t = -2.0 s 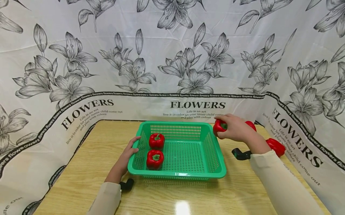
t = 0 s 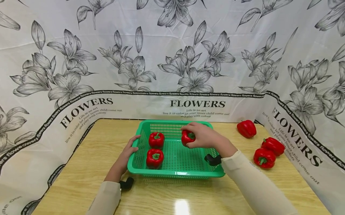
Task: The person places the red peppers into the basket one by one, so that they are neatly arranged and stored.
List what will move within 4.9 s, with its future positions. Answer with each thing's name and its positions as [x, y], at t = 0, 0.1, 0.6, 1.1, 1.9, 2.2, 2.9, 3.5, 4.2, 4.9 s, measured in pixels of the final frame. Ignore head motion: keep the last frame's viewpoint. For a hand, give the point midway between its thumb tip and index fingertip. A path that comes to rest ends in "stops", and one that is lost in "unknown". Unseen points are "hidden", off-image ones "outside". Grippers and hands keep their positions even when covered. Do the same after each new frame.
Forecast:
red bell pepper: [189, 137] [187, 138] [181, 141] [177, 144] [174, 151] [174, 154] [174, 156] stops
right hand: [190, 137] [188, 137] [182, 141] [178, 144] [175, 151] [176, 155] [175, 157] [175, 157] [176, 152] [186, 144]

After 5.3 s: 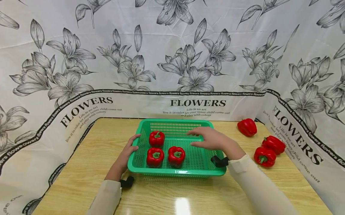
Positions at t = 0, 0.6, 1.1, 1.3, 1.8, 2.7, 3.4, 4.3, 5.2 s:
red bell pepper: [265, 156] [265, 156] [265, 156] [265, 156] [265, 156] hidden [260, 154] [260, 152] [248, 141]
right hand: [194, 140] [208, 135] [220, 134] [224, 134] [233, 136] [251, 146] [259, 151] [258, 149] [247, 138]

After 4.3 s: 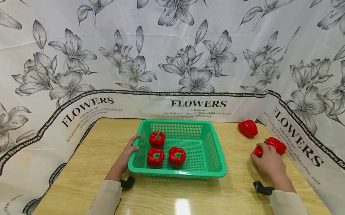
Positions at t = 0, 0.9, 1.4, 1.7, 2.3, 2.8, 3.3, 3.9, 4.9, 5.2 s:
red bell pepper: [260, 153] [248, 142] [241, 138] [238, 137] [233, 131] [227, 127] [221, 126] [210, 125] [196, 128] [192, 129]
right hand: [259, 150] [248, 139] [243, 134] [240, 133] [237, 129] [229, 128] [223, 126] [212, 126] [197, 127] [194, 128]

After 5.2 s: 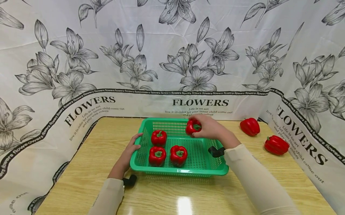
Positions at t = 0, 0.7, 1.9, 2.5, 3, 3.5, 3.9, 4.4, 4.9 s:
red bell pepper: [194, 128] [187, 132] [179, 135] stops
right hand: [195, 126] [190, 130] [182, 134] [181, 135] [180, 136] [180, 135] [181, 135] [182, 132] [188, 131]

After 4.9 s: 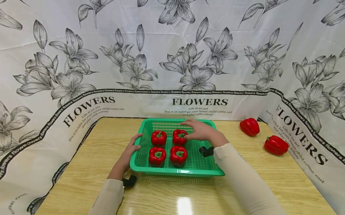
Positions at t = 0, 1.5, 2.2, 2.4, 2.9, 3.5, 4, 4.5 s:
red bell pepper: [276, 145] [276, 145] [276, 145] [276, 145] [276, 145] hidden hidden [266, 145]
right hand: [188, 130] [223, 125] [240, 132] [246, 134] [255, 138] [264, 142] [268, 142] [270, 143]

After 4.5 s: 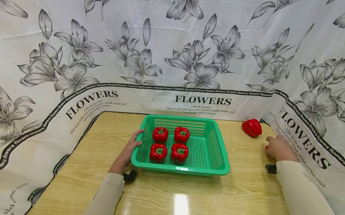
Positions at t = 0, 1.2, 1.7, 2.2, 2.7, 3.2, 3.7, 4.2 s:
red bell pepper: [272, 147] [254, 141] [249, 141] [245, 139] [240, 133] [236, 130] [228, 131] [219, 134]
right hand: [272, 145] [253, 140] [250, 138] [244, 136] [239, 131] [234, 129] [224, 130] [216, 133]

